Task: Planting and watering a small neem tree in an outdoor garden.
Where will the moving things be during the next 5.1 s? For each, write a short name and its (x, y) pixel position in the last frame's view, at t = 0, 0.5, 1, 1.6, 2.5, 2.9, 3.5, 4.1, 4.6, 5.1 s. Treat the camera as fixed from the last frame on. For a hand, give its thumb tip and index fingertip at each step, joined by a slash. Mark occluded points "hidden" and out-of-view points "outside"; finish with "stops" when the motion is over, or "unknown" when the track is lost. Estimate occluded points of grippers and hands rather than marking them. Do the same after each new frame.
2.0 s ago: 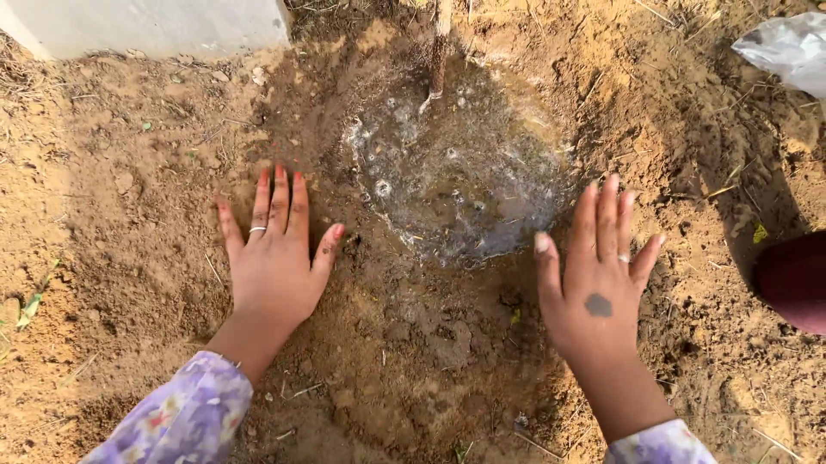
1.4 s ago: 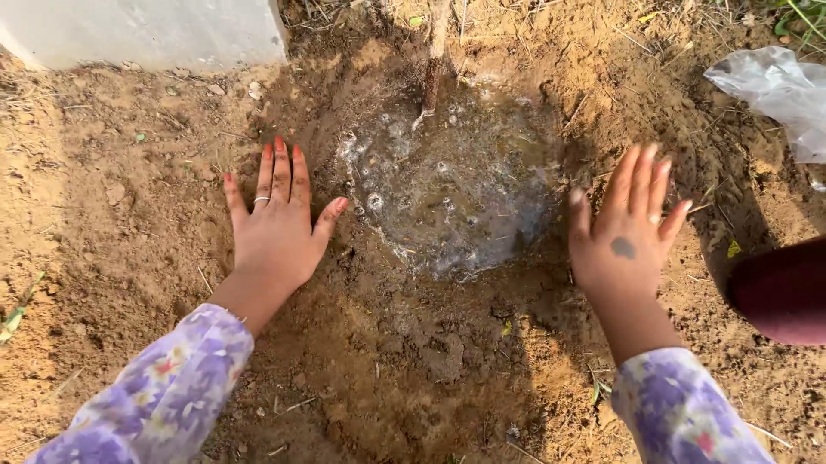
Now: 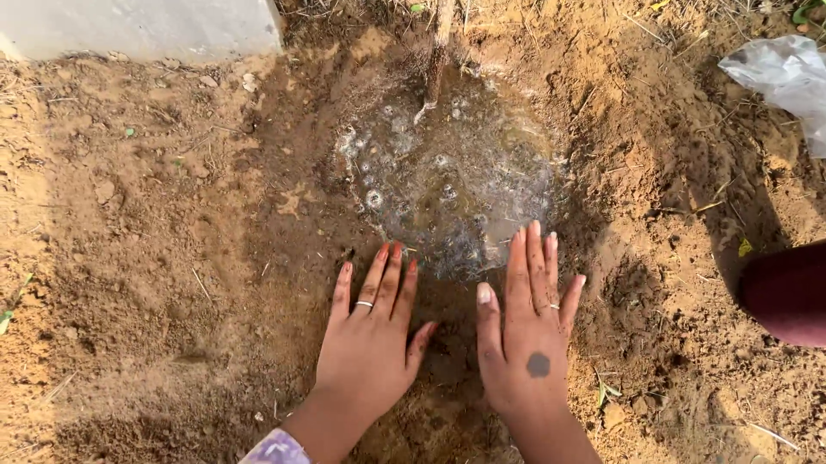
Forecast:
left hand: (433, 327)/(407, 261) (444, 245)/(425, 177) (434, 245)/(416, 199) (440, 269)/(426, 218) (437, 260)/(424, 209) (401, 200)/(392, 191) (387, 218)/(419, 141) (393, 223)/(405, 188) (400, 223)/(407, 116) (394, 194)/(384, 163)
right hand: (483, 292)/(517, 240) (457, 253)/(484, 193) (457, 243)/(471, 200) (460, 275)/(469, 230) (474, 260)/(472, 235) (474, 226)/(477, 212) (453, 271)/(457, 208) (453, 252)/(447, 215) (458, 233)/(494, 123) (494, 195)/(506, 189)

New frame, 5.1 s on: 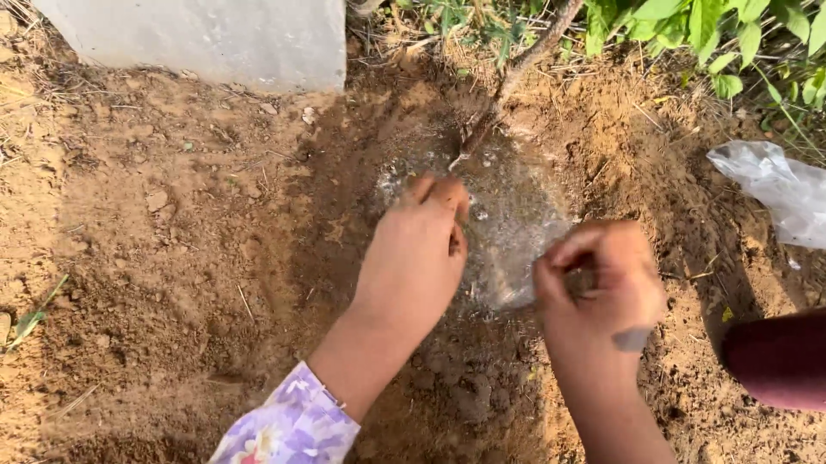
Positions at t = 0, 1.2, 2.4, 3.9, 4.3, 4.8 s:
left hand: (453, 239)/(449, 212) (306, 303)/(288, 268) (381, 213)/(409, 173) outside outside outside
right hand: (544, 251)/(556, 248) (354, 340)/(361, 288) (467, 258)/(439, 214) outside outside outside

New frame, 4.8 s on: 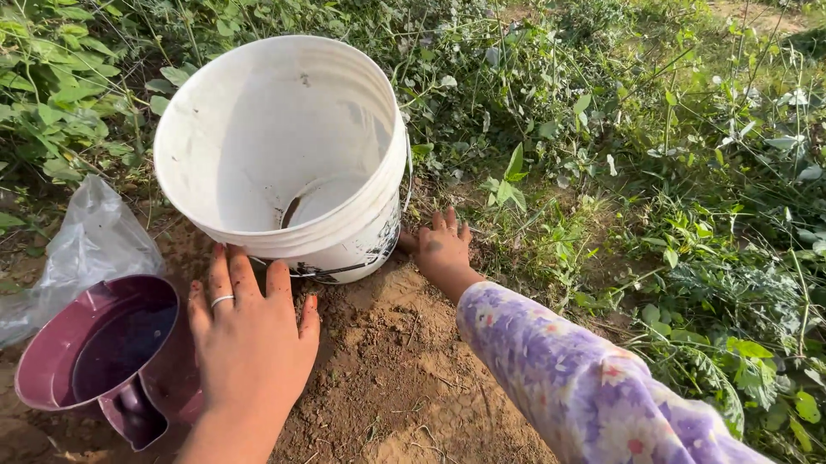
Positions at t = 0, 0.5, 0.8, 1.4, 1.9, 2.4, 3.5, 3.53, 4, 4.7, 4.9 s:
white plastic bucket: (287, 157) (264, 174) (251, 178) (343, 169) (341, 177) (391, 120) (515, 144) stops
maroon plastic jug: (110, 354) (110, 354) (110, 354) (110, 354) (110, 354) (110, 354) (110, 354) (110, 354) (110, 354) (144, 386) (137, 389)
wooden-handled hand hoe: (409, 242) (421, 267) (426, 271) (318, 294) (262, 298) (280, 283) (240, 272) (235, 274) (175, 278) outside outside
left hand: (310, 301)/(270, 263) (264, 311)/(227, 264) (251, 308)/(205, 267) (297, 310)/(306, 252) (272, 293)/(254, 264) (292, 277)/(274, 245) (257, 264)/(225, 233) (254, 265)/(221, 234) (180, 252)/(142, 213) outside outside
right hand: (412, 255)/(421, 238) (442, 278)/(461, 266) (426, 256)/(454, 256) (301, 306)/(342, 291) (321, 280)/(329, 222) (424, 144)/(468, 138) (446, 171)/(472, 103) (444, 170)/(472, 100) (348, 280)/(352, 235) (208, 377)/(197, 387) (203, 370)/(173, 382)

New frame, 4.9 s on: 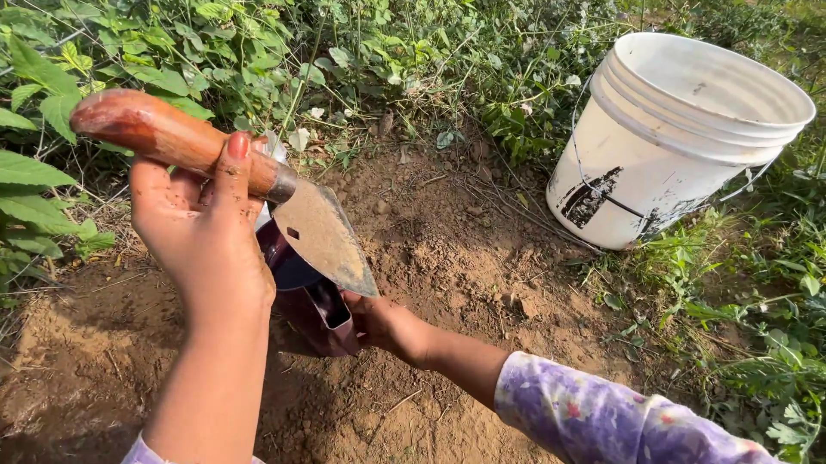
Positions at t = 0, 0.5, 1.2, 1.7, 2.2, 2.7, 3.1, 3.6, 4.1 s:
maroon plastic jug: (310, 299) (328, 289) (490, 193) (560, 234) (560, 237) (557, 235) (446, 276) stops
wooden-handled hand hoe: (245, 170) (207, 153) (229, 160) (313, 170) (310, 197) (322, 202) (371, 210) (419, 262) (432, 299)
left hand: (244, 144)/(193, 125) (171, 119)/(123, 120) (203, 128)/(156, 129) (297, 141)/(250, 134) (306, 171)/(264, 156) (327, 177)/(283, 155) (395, 198)/(365, 169) (419, 276)/(412, 242) (427, 315)/(429, 285)
right hand: (357, 296)/(327, 303) (360, 268)/(374, 300) (538, 190)/(532, 223) (611, 239)/(599, 262) (616, 248)/(619, 258) (567, 249)/(606, 206) (457, 290)/(472, 218) (427, 331)/(439, 242) (439, 337)/(435, 257)

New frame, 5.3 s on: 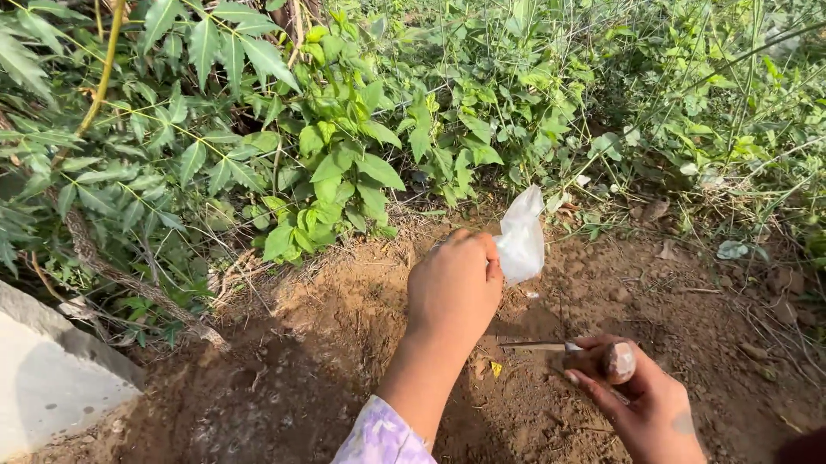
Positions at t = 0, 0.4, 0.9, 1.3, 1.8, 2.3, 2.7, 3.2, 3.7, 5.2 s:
wooden-handled hand hoe: (583, 357) (574, 368) (572, 371) (578, 376) (578, 372) (576, 379) (581, 361) (575, 356) (658, 387) (688, 400)
left hand: (495, 265)/(489, 265) (497, 275)/(476, 278) (502, 282)/(484, 286) (481, 291)/(494, 268) (534, 294)/(499, 316) (547, 332)/(532, 291) (614, 369)/(587, 335) (590, 340)/(576, 330) (668, 356)/(648, 345) (713, 391)/(694, 373)
right hand: (572, 379)/(581, 348) (565, 392)/(567, 353) (567, 393)/(571, 357) (577, 402)/(579, 365) (569, 395)/(579, 366) (562, 390)/(581, 365) (594, 419)/(610, 356) (730, 463)/(750, 401) (756, 460)/(762, 407) outside

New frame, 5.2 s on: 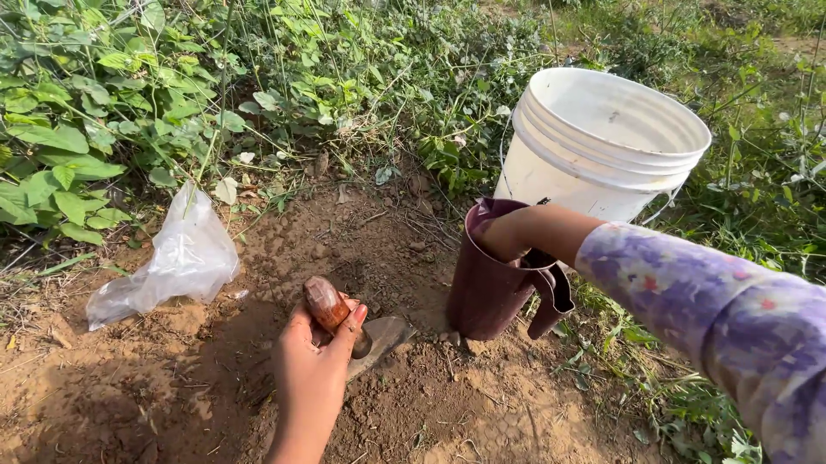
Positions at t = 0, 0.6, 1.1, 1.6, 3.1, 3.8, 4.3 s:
wooden-handled hand hoe: (348, 330) (405, 286) (493, 310) (535, 288) (564, 295) (566, 244) (570, 138)
left hand: (359, 312)/(347, 304) (418, 270)/(394, 253) (473, 138)/(475, 165) (504, 262)/(500, 250) (520, 297)/(518, 295) (566, 164)/(570, 194) (569, 177)/(572, 108)
right hand: (498, 258)/(495, 258) (425, 315)/(408, 238) (474, 296)/(484, 288) (519, 275)/(524, 274) (542, 287)/(549, 286) (556, 216)/(562, 197) (554, 120)/(552, 94)

